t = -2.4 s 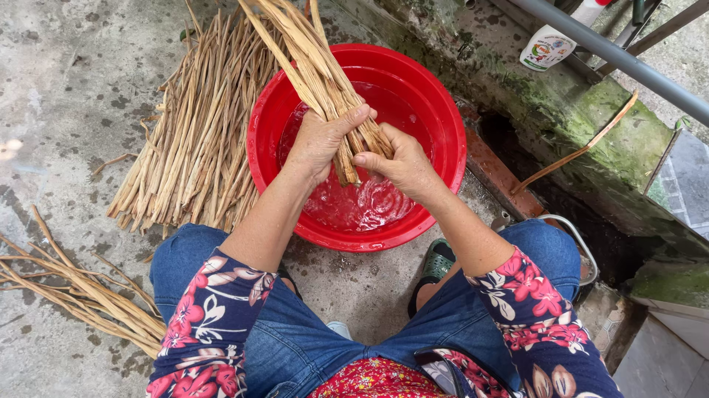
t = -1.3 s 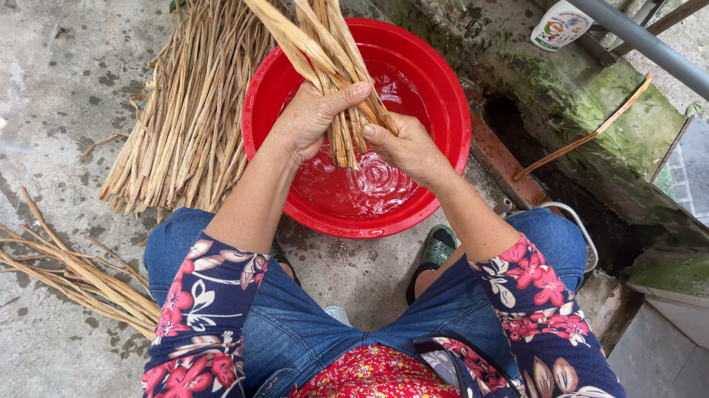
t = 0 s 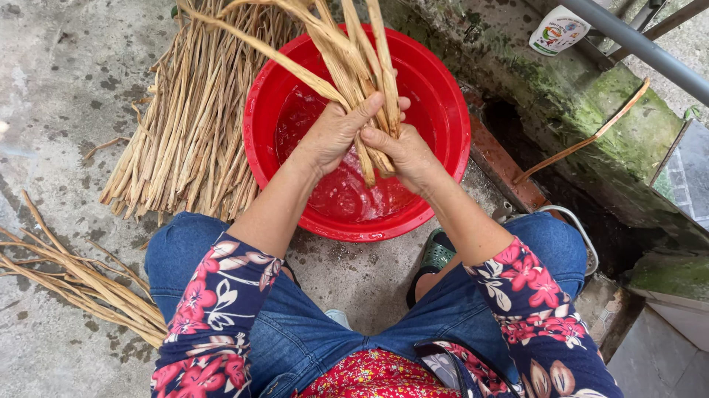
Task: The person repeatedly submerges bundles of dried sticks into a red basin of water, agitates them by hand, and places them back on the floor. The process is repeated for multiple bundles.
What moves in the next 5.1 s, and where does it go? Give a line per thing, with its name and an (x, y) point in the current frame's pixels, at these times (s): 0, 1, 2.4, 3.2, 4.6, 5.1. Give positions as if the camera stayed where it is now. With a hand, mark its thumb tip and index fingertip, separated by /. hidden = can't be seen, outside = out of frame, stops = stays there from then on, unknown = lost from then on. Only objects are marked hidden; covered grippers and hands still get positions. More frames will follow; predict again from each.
bundle of dried tan sticks: (354, 75) (380, 87) (344, 99) (360, 114) outside (94, 315)
left hand: (378, 93)/(393, 85) (386, 124)/(384, 137) (344, 149)/(320, 144) (357, 198)/(355, 198) outside (167, 329)/(147, 347)
right hand: (368, 133)/(361, 135) (380, 106)/(379, 86) (397, 148)/(404, 155) (362, 186)/(359, 186) (375, 184)/(372, 179) (379, 186)/(376, 181)

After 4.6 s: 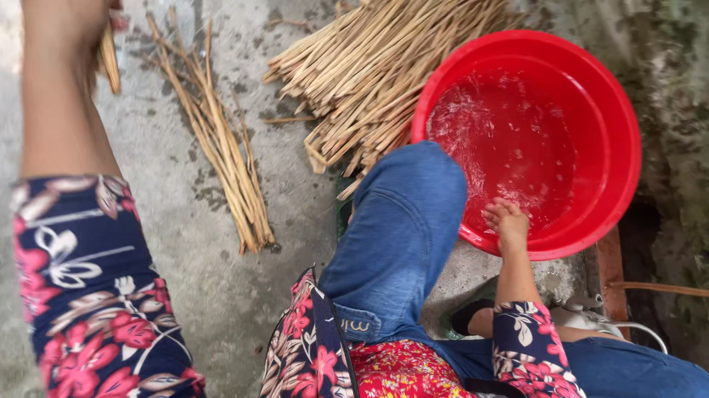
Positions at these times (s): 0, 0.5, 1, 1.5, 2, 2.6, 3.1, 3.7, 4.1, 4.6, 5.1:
bundle of dried tan sticks: (105, 44) (213, 149) (203, 103) hidden hidden hidden hidden hidden hidden hidden hidden
bundle of dried tan sticks: hidden hidden hidden hidden (392, 1) (558, 23) (513, 126) (494, 134) (499, 104) (506, 111) (542, 111)
left hand: (117, 11)/(99, 0) (246, 198)/(222, 202) (315, 82)/(295, 57) (382, 87)/(361, 39) (375, 55)/(366, 39) outside (499, 171)/(471, 149) (483, 158)/(461, 171) (509, 132)/(511, 146) (515, 129)/(514, 151) (510, 173)/(499, 170)
right hand: (496, 200)/(493, 194) (498, 204)/(495, 198) (474, 205)/(472, 203) (471, 205)/(469, 206) (471, 205)/(469, 205) (467, 200)/(463, 197) (534, 183)/(532, 184) (481, 164)/(471, 177) (492, 142)/(498, 141) (495, 142)/(487, 142) (541, 147)/(523, 153)

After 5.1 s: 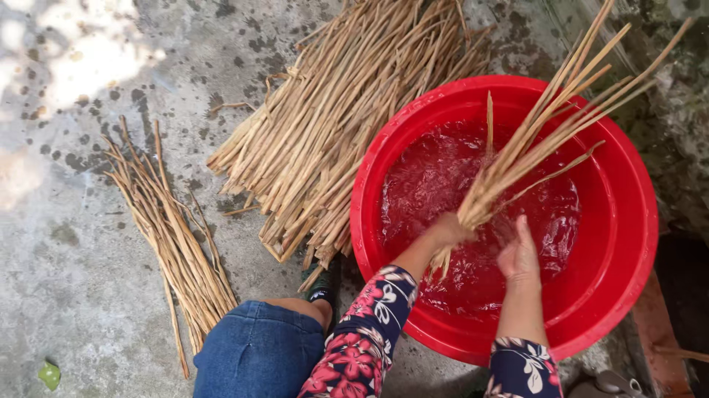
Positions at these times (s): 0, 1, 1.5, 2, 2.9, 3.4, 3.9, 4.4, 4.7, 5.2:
bundle of dried tan sticks: (515, 160) (485, 196) (469, 186) (500, 223) (480, 229) (481, 235) (454, 263) (459, 244) (478, 245) (502, 168)
left hand: (486, 245)/(477, 233) (464, 205)/(493, 213) (477, 197)/(492, 209) (506, 254)/(495, 251) (482, 194)/(498, 204) (501, 217)/(499, 219) (497, 252)/(486, 258) (475, 214)/(485, 225) (502, 210)/(505, 220) (487, 114)/(472, 112)
right hand: (517, 210)/(506, 207) (486, 209)/(489, 208) (482, 208)/(493, 201) (506, 191)/(525, 188) (493, 202)/(495, 194) (503, 215)/(501, 214) (487, 205)/(479, 212) (474, 193)/(502, 172) (513, 193)/(509, 195) (560, 197)/(548, 191)

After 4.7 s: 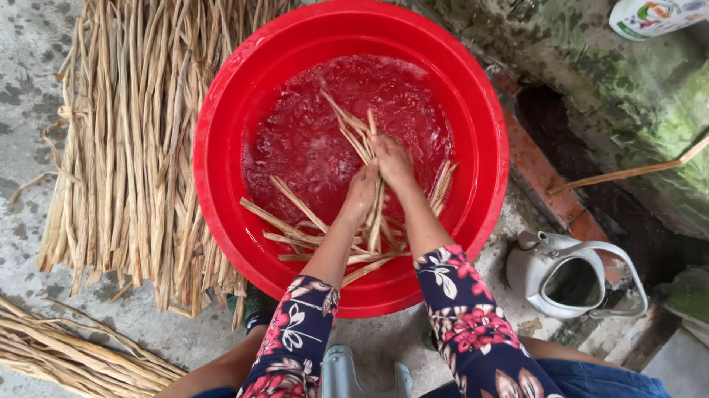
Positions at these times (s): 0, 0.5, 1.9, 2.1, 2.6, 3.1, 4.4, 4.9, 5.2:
bundle of dried tan sticks: (371, 193) (346, 113) (354, 130) (352, 148) (352, 137) (332, 129) (360, 134) (376, 131) (280, 155)
left hand: (372, 150)/(384, 156) (287, 69)/(286, 67) (357, 165)/(330, 151) (377, 215)/(361, 211) (363, 204)/(354, 201) (351, 179)/(359, 173) (371, 196)/(378, 201) (396, 213)/(392, 197) (314, 157)/(345, 149)
right hand: (373, 129)/(375, 130) (408, 116)/(403, 110) (367, 159)/(374, 157) (364, 209)/(371, 194) (385, 176)/(391, 175) (349, 176)/(346, 180) (374, 175)/(358, 186) (361, 160)/(359, 162) (298, 182)/(307, 158)

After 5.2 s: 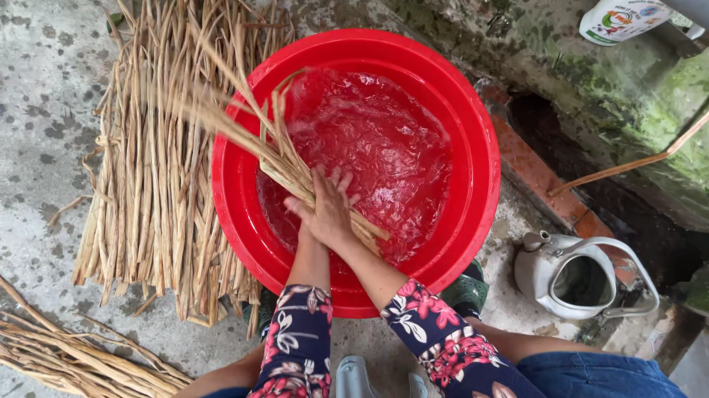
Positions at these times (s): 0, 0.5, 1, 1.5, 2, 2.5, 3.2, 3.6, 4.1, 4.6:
bundle of dried tan sticks: (288, 166) (303, 149) (371, 165) (364, 186) (355, 181) (370, 203) (353, 208) (372, 207) (328, 140) (339, 135)
left hand: (319, 166)/(347, 159) (320, 166)/(334, 154) (374, 211)/(366, 199) (334, 164)/(363, 172) (344, 165)/(367, 172) (387, 186)/(375, 187) (343, 169)/(357, 161) (373, 148)/(374, 154) (312, 150)/(287, 139) (326, 176)/(314, 179)
right hand: (305, 190)/(313, 169) (310, 180)/(319, 173) (367, 140)/(377, 135) (347, 169)/(348, 170) (348, 168)/(350, 154) (390, 146)/(387, 163) (336, 172)/(336, 170) (363, 139)/(359, 145) (379, 151)/(391, 154) (370, 168)/(376, 164)

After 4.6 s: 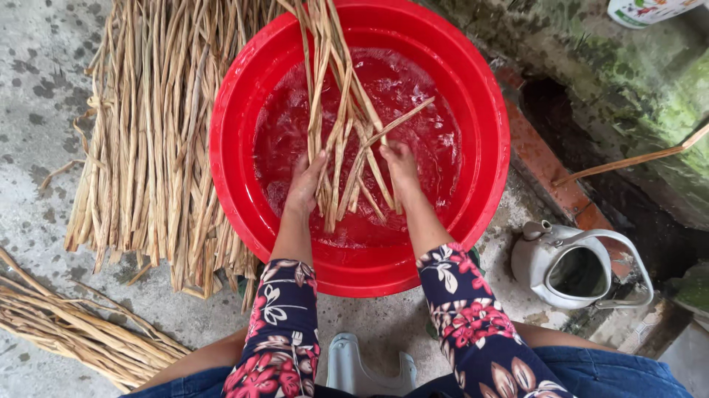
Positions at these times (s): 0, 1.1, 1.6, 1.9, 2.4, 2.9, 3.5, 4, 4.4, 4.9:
bundle of dried tan sticks: (343, 111) (349, 133) (353, 127) (355, 132) (354, 126) (356, 138) (364, 149) (383, 99) (346, 112) (420, 173)
left hand: (329, 152)/(315, 156) (352, 187)/(363, 189) (369, 190)/(354, 184) (367, 217)/(361, 221) (393, 238)/(398, 221) (367, 177)/(367, 198) (321, 54)/(336, 59) (417, 146)/(406, 135) (375, 172)/(377, 134) (404, 225)/(402, 219)
right hand: (374, 146)/(380, 143) (359, 191)/(367, 176) (359, 204)/(361, 201) (372, 222)/(371, 221) (354, 189)/(361, 187) (355, 197)/(353, 197) (409, 265)/(419, 238) (402, 214)/(409, 182) (427, 189)/(423, 161) (570, 124)/(554, 131)

